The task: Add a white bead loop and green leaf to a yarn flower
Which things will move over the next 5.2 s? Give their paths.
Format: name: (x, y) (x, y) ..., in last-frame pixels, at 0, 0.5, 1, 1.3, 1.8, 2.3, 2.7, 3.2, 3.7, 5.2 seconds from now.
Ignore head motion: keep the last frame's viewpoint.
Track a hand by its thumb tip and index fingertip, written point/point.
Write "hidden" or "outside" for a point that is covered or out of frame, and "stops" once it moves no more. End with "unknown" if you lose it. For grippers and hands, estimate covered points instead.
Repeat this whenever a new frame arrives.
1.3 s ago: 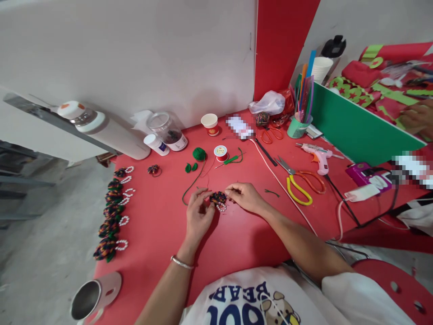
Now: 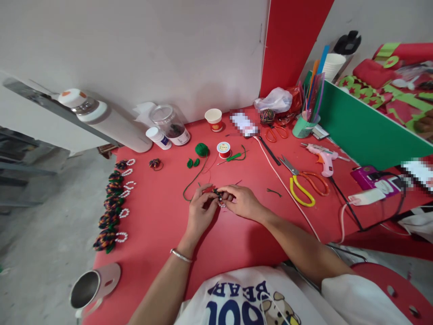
multicolored yarn flower with white bead loop: (220, 196) (219, 196) (221, 197) (223, 198) (221, 197) (224, 210) (234, 202) (232, 207) (222, 207) (223, 210)
left hand: (216, 198)/(219, 197) (215, 197)/(217, 198) (213, 196)/(215, 194) (216, 205)/(223, 192) (220, 200)/(221, 198) (217, 204)/(221, 202) (210, 198)/(224, 199) (214, 202)/(227, 196) (224, 213)/(225, 196) (213, 200)/(226, 201)
right hand: (225, 201)/(217, 191) (224, 202)/(217, 194) (228, 198)/(220, 191) (232, 197)/(224, 192) (231, 199)/(232, 201) (228, 192)/(226, 187) (232, 187)/(229, 184) (227, 192)/(225, 190) (223, 196)/(221, 191) (223, 194)/(222, 191)

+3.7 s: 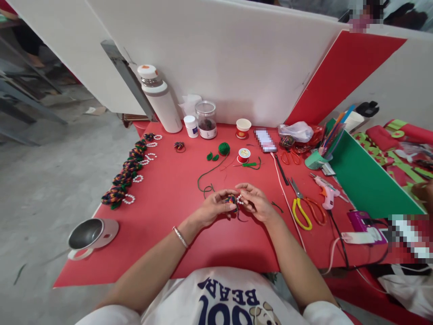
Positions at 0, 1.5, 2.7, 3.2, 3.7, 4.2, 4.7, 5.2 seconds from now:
multicolored yarn flower with white bead loop: (234, 201) (234, 205) (225, 187) (222, 187) (217, 186) (211, 195) (220, 206) (223, 200)
left hand: (236, 207)/(238, 194) (229, 193)/(238, 197) (204, 175)/(226, 172) (204, 175)/(224, 170) (199, 172)/(220, 169) (198, 174)/(223, 182) (213, 184)/(237, 198) (219, 187)/(230, 193)
right hand: (240, 191)/(237, 188) (239, 191)/(237, 189) (239, 190)/(232, 185) (231, 197)/(228, 200) (231, 197)/(228, 200) (234, 193)/(231, 189) (229, 199)/(224, 196) (234, 195)/(233, 199)

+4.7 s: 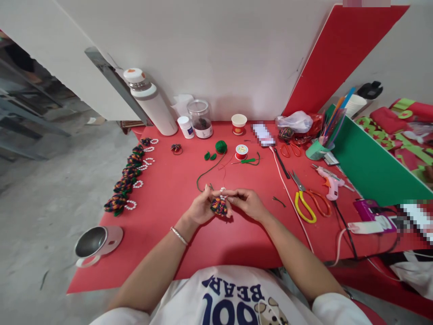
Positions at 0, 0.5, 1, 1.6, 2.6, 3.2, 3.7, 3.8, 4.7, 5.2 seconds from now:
multicolored yarn flower with white bead loop: (219, 206) (222, 199) (222, 199) (226, 203) (221, 201) (231, 194) (231, 192) (229, 193) (217, 194) (243, 196)
left hand: (209, 184)/(235, 196) (216, 186)/(228, 191) (222, 194)/(228, 187) (226, 201)/(234, 188) (219, 195)/(232, 187) (226, 199)/(231, 181) (226, 192)/(225, 183) (226, 191)/(225, 181) (218, 185)/(219, 180) (221, 196)/(227, 186)
right hand: (228, 197)/(222, 195) (232, 193)/(232, 198) (236, 187)/(238, 194) (229, 197)/(225, 199) (232, 195)/(232, 202) (227, 200)/(227, 189) (231, 196)/(230, 192) (231, 197)/(229, 193) (237, 188)/(237, 191) (246, 184)/(244, 180)

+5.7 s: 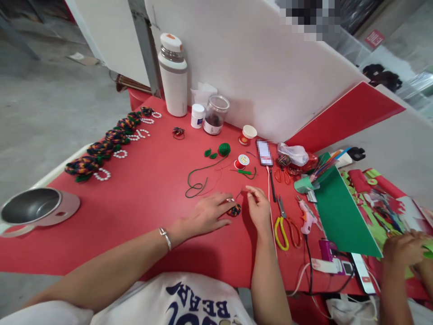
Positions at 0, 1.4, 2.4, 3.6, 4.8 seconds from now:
multicolored yarn flower with white bead loop: (233, 209) (232, 203) (228, 207) (222, 217) hidden
left hand: (229, 219)/(236, 203) (225, 204)/(227, 206) (228, 204)/(231, 204) (224, 214)/(221, 213) (229, 210)/(226, 217)
right hand: (250, 194)/(244, 187) (241, 196)/(236, 194) (232, 201)/(227, 199) (241, 194)/(238, 193) (282, 218)/(282, 209)

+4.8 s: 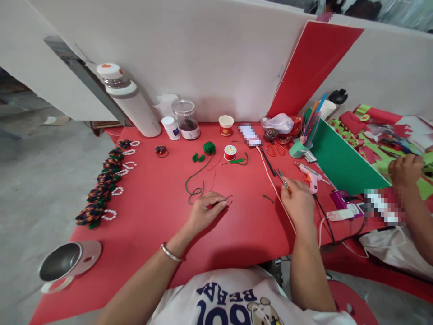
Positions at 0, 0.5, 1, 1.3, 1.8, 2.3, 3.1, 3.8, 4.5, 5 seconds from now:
green yarn strand: (189, 179) (189, 179) (189, 179) (189, 179) (189, 179) (189, 179) (190, 180) (195, 181) (203, 180) (203, 180)
left hand: (227, 201)/(228, 208) (219, 193)/(217, 194) (219, 220)/(223, 211) (219, 216)/(227, 208) (215, 211)/(217, 205) (198, 194)/(200, 191) (198, 196)/(196, 198) (197, 196)/(197, 197) (190, 162)/(192, 164) (191, 157)/(194, 160)
right hand: (282, 188)/(280, 180) (290, 195)/(290, 186) (231, 203)/(226, 206) (218, 182)/(214, 181) (219, 181)/(220, 184) (239, 175)/(238, 178) (223, 184)/(220, 185) (207, 190)/(205, 193) (245, 168)/(243, 165) (226, 178)/(220, 176)

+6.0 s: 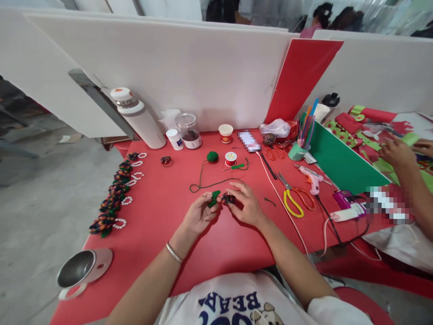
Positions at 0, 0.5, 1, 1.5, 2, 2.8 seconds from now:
multicolored yarn flower with white bead loop: (228, 199) (227, 194) (230, 196) (221, 194) (216, 194) (224, 204)
green yarn leaves: (214, 199) (228, 203) (249, 183) (244, 185) (232, 184) (228, 190)
left hand: (213, 196)/(212, 198) (226, 203)/(225, 206) (230, 204)/(226, 197) (220, 195)/(218, 195) (213, 194)/(215, 194) (222, 208)/(225, 201)
right hand: (230, 202)/(226, 190) (228, 204)/(226, 200) (247, 185)/(246, 184) (243, 187)/(241, 181) (233, 180)/(230, 179) (231, 188)/(229, 189)

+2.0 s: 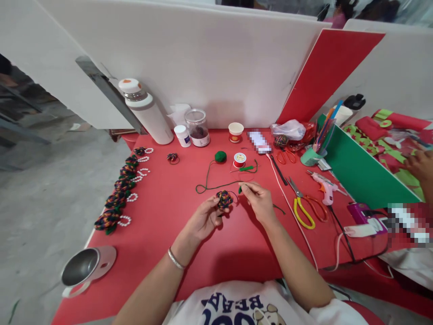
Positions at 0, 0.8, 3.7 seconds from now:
multicolored yarn flower with white bead loop: (224, 200) (232, 211) (228, 217)
left hand: (220, 199)/(223, 198) (230, 215)/(233, 208) (231, 218)/(237, 211)
right hand: (243, 186)/(239, 184) (241, 195)/(239, 195) unknown

